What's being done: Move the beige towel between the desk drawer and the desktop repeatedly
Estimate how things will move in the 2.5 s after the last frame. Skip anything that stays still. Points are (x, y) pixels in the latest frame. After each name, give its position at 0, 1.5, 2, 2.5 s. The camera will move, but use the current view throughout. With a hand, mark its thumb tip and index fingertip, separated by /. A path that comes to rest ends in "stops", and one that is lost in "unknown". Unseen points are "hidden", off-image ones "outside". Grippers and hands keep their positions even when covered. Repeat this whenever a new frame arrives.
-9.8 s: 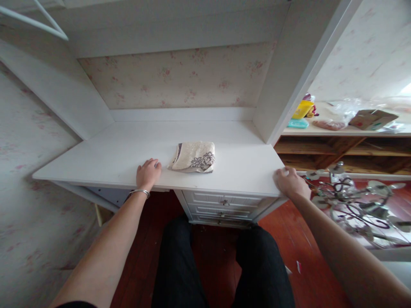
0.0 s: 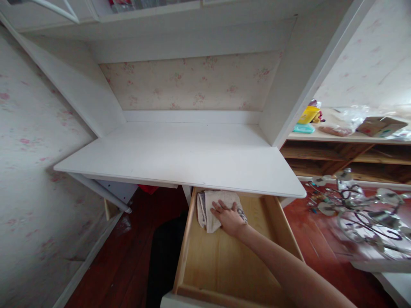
beige patterned towel: (217, 210) (208, 245) (211, 208) (248, 212)
right hand: (223, 222)/(210, 210) (201, 273)/(194, 252) (200, 220)/(198, 203) (253, 229)/(237, 211)

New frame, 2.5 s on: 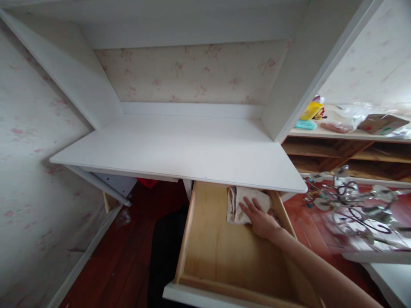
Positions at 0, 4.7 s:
beige patterned towel: (248, 206) (263, 214)
right hand: (253, 222)/(238, 205) (268, 214)/(266, 219)

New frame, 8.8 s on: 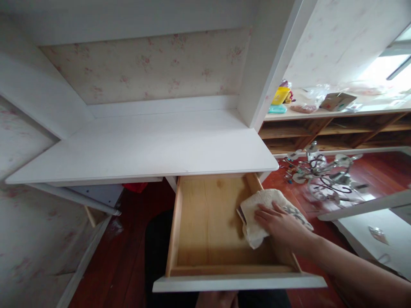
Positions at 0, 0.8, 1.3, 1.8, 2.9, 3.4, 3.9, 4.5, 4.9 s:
beige patterned towel: (270, 216) (279, 177) (316, 205) (263, 208) (236, 191) (238, 186) (215, 187) (186, 188) (214, 193)
white-fronted wooden drawer: hidden (226, 224) (221, 198) (217, 181) stops
right hand: (270, 224)/(254, 221) (296, 179)/(289, 164) (325, 204)/(317, 194) (267, 207)/(267, 199) (234, 187)/(236, 184) (238, 181)/(241, 177) unknown

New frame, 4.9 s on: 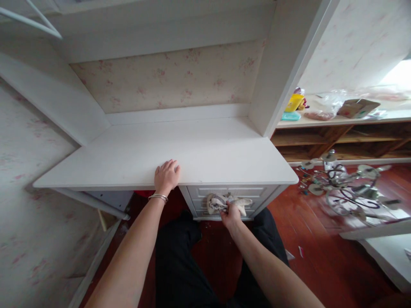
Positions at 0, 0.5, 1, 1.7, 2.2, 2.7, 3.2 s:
beige patterned towel: (226, 204) (254, 199) (253, 199) (206, 139) (200, 151) stops
right hand: (224, 201)/(228, 199) (254, 197)/(257, 193) (260, 196)/(258, 188) (205, 140)/(204, 137) (207, 166)/(205, 165) (271, 157)/(280, 154) (272, 157)/(280, 158)

